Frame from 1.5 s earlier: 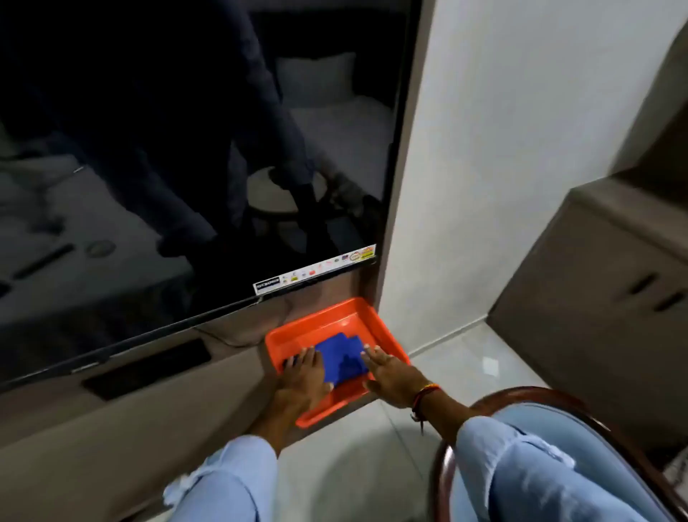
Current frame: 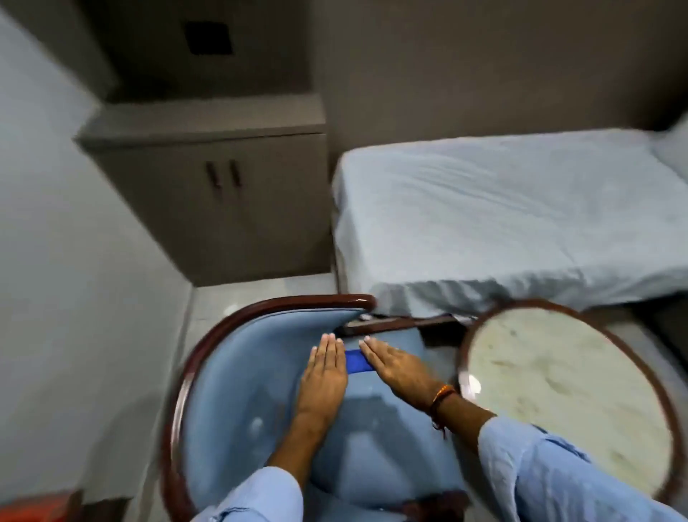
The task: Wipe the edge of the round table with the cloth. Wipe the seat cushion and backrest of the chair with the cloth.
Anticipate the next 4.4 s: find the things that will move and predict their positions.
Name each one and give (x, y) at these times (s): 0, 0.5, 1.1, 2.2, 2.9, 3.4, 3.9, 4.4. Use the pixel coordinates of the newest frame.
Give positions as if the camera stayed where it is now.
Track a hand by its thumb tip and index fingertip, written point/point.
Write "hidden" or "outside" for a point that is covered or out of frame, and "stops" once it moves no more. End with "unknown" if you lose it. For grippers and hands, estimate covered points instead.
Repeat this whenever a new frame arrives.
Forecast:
blue cloth: (356, 362) (496, 374) (491, 386) (489, 436) (472, 360) (395, 379) (377, 452) (376, 367)
left hand: (326, 385)/(331, 366) (477, 372)/(479, 364) (444, 367)/(464, 346) (375, 299)/(360, 287) (378, 299)/(365, 283) (335, 299)/(321, 279) (297, 298)/(273, 279) (294, 298)/(276, 279)
right hand: (393, 359)/(368, 342) (523, 400)/(507, 367) (483, 394)/(491, 390) (469, 444)/(469, 417) (458, 356)/(461, 335) (378, 379)/(380, 356) (362, 475)/(346, 455) (357, 374)/(354, 354)

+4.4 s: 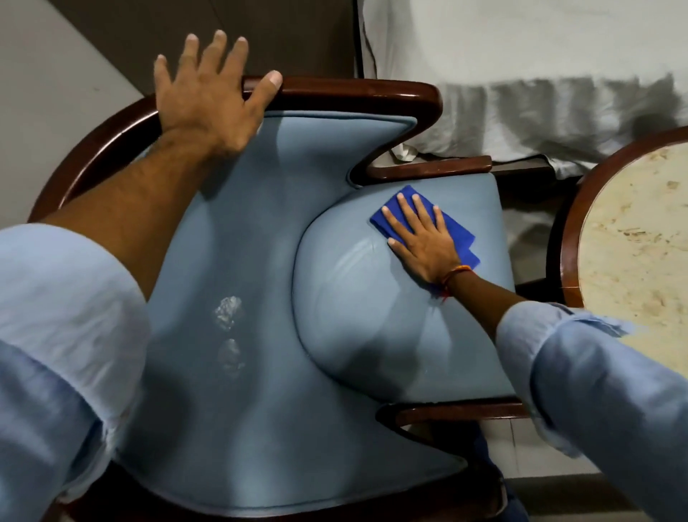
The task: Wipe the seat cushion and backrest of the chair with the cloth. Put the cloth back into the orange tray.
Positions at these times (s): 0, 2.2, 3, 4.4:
blue cloth: (425, 231) (260, 383) (242, 385) outside
left hand: (274, 76)/(236, 35) (106, 227)/(59, 163) (101, 226)/(59, 162) unknown
right hand: (393, 239)/(391, 208) (257, 399)/(231, 367) (237, 431)/(221, 375) outside

